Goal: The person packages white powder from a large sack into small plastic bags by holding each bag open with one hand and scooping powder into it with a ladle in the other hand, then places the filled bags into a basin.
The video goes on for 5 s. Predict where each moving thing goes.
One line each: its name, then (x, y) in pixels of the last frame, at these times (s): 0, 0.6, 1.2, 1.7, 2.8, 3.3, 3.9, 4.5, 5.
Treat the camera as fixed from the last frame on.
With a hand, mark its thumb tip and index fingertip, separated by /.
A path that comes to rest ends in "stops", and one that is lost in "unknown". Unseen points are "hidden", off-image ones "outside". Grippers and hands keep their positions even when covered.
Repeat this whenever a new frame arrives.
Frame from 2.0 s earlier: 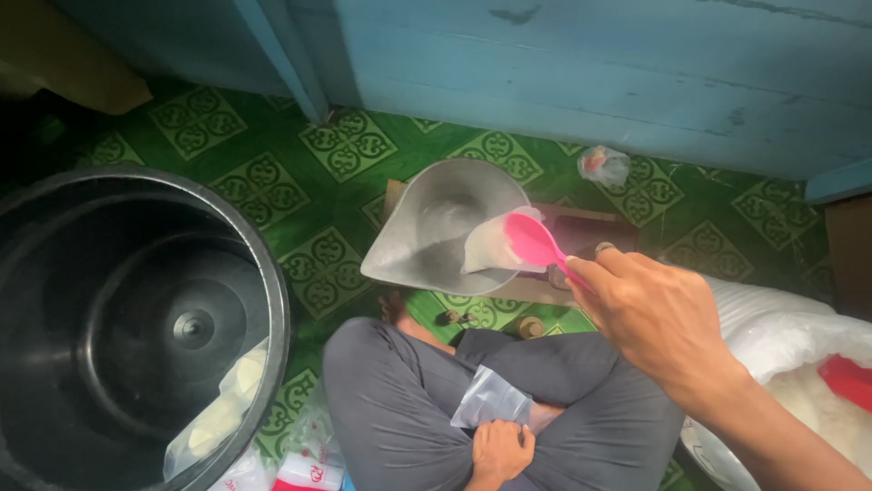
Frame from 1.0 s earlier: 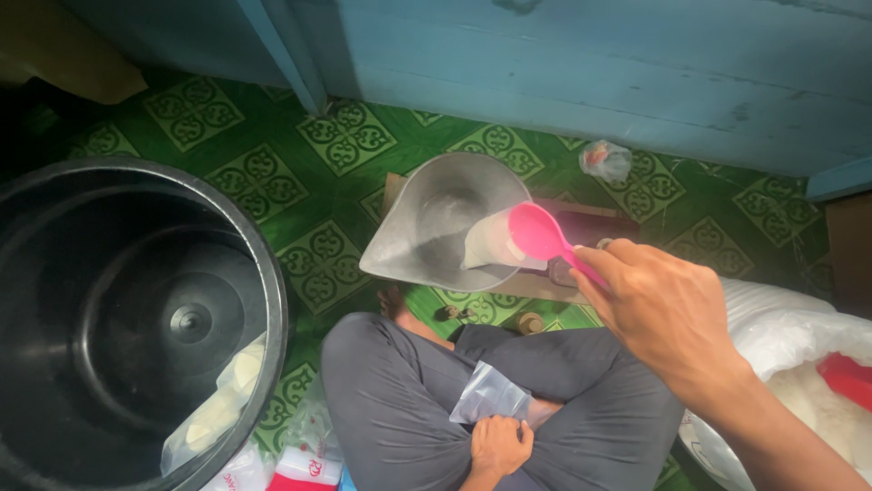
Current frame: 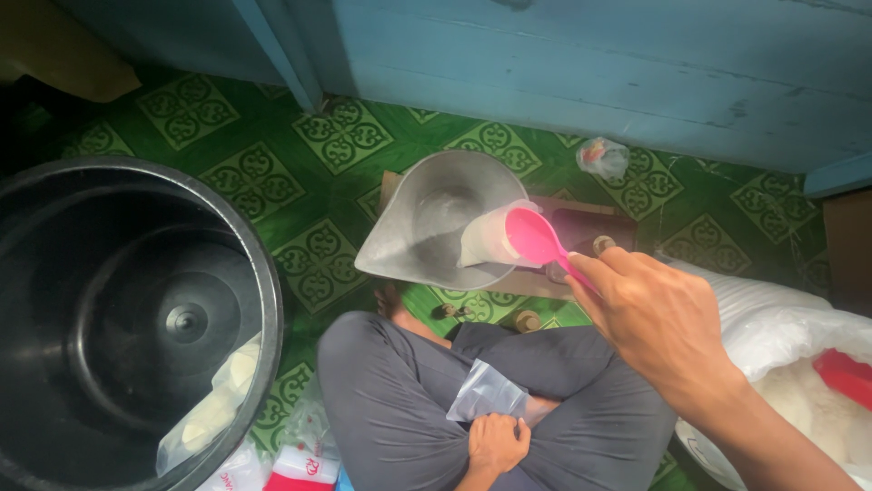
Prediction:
pink plastic ladle: (546, 245) (684, 271) outside (834, 437) (867, 463) outside outside (837, 380) (657, 279)
left hand: (521, 422)/(510, 435) (524, 421)/(514, 437) (538, 428)/(528, 446) (540, 430)/(527, 441) (536, 431)/(522, 440) (535, 431)/(520, 438) (538, 432)/(523, 443) (532, 428)/(519, 436) (524, 423)/(515, 438)
right hand: (572, 273)/(588, 280) (726, 312)/(752, 301) outside (832, 474)/(832, 456) outside outside outside outside (712, 315)/(715, 287)

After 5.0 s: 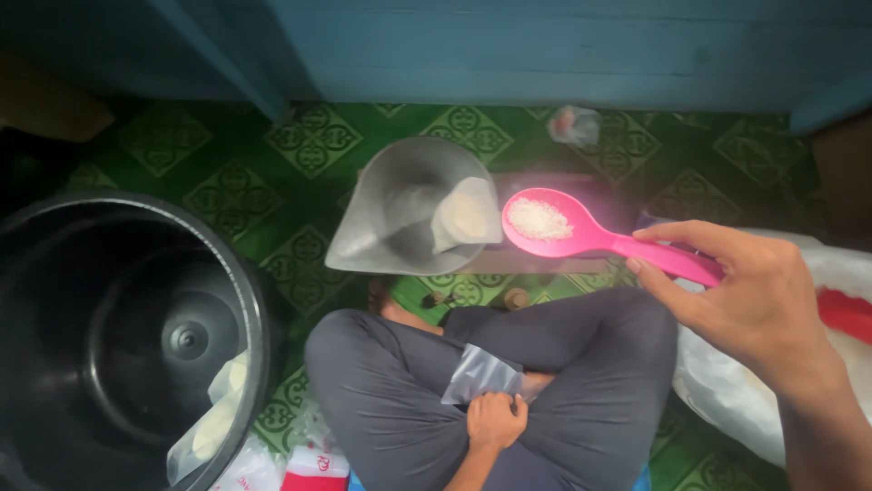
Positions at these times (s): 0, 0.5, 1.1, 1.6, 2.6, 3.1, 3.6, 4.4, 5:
pink plastic ladle: (590, 237) (526, 209) (515, 205) stops
right hand: (644, 266)/(644, 237) (568, 232)/(566, 208) (550, 223)/(547, 206) (545, 223)/(544, 204) (545, 224)/(543, 204) (545, 225)/(546, 206) stops

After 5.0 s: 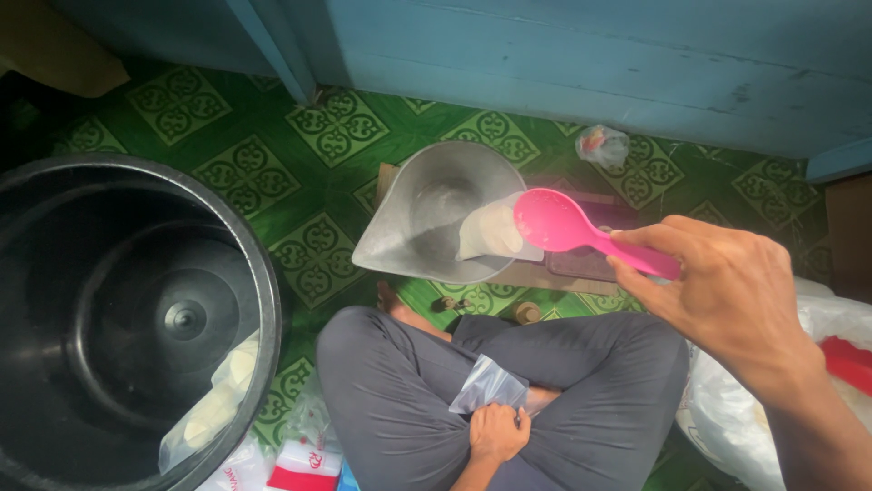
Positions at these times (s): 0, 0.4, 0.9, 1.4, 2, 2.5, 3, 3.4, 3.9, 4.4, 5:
pink plastic ladle: (585, 232) (589, 233) (672, 260) outside outside (848, 434) (863, 458) (854, 450) outside (866, 442) (845, 435)
left hand: (522, 411)/(512, 429) (522, 410)/(510, 427) (522, 410)/(509, 423) (531, 416)/(520, 428) (538, 420)/(523, 432) stops
right hand: (617, 260)/(618, 242) (624, 257)/(628, 240) (712, 294)/(728, 277) outside outside (851, 465)/(834, 453) outside/(858, 479) outside/(867, 466) outside outside outside/(870, 456)

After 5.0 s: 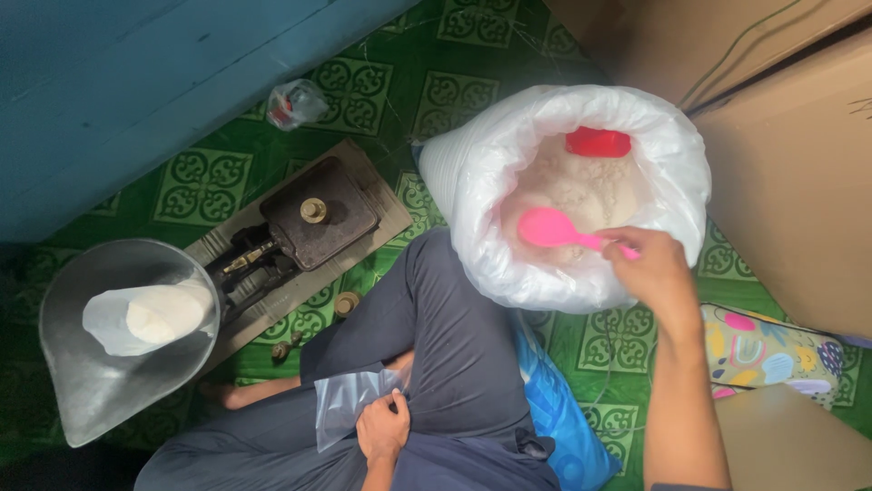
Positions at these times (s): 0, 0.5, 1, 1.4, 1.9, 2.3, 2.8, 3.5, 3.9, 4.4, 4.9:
pink plastic ladle: (570, 235) (549, 221) (572, 233) (569, 239) (599, 227) (554, 231) (545, 232) (557, 222) (585, 227) (585, 233) (607, 227)
right hand: (611, 248)/(597, 235) (585, 234)/(578, 227) (611, 251)/(601, 243) (596, 250)/(590, 242) (615, 259)/(612, 246) (570, 253)/(563, 235) (558, 253)/(554, 236) (568, 250)/(562, 230) (607, 266)/(607, 242) (615, 277)/(620, 263) (626, 269)/(638, 256)

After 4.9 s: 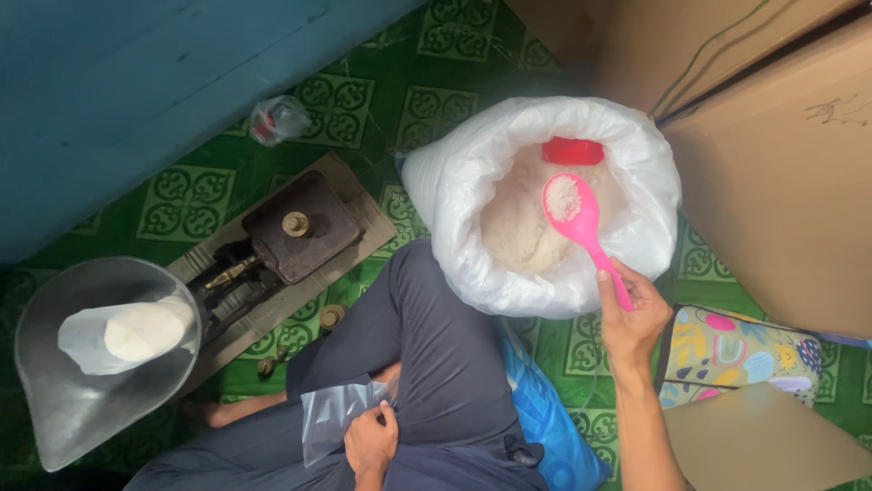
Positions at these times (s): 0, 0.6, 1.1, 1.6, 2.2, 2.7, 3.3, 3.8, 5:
pink plastic ladle: (585, 232) (476, 243) (213, 329) (75, 357) (43, 368) (31, 379) (26, 383) (10, 393) (17, 388)
right hand: (603, 273)/(615, 259) (527, 277)/(531, 257) (268, 340)/(261, 310) (118, 362)/(105, 341) (85, 372)/(66, 357) (70, 385)/(53, 369) (63, 393)/(54, 374) (46, 400)/(34, 384) (57, 393)/(43, 384)

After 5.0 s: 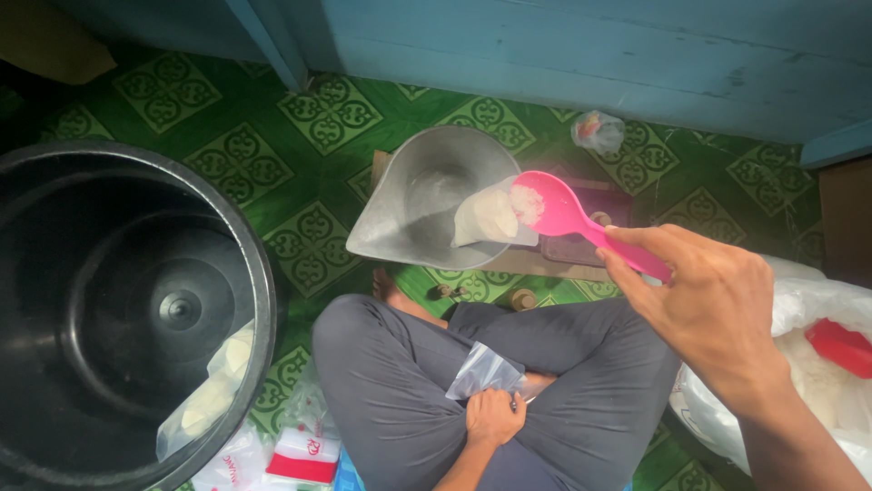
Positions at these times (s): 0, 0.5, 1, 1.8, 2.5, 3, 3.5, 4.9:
pink plastic ladle: (576, 221) (577, 221) (576, 220) (587, 218) (752, 270) outside outside outside
left hand: (517, 395)/(504, 412) (517, 395)/(505, 411) (517, 395)/(506, 412) (517, 395)/(506, 409) (520, 397)/(507, 410) (534, 401)/(519, 416) stops
right hand: (610, 248)/(613, 237) (607, 249)/(610, 237) (604, 247)/(609, 238) (616, 246)/(625, 229) (804, 319)/(825, 305) outside outside outside

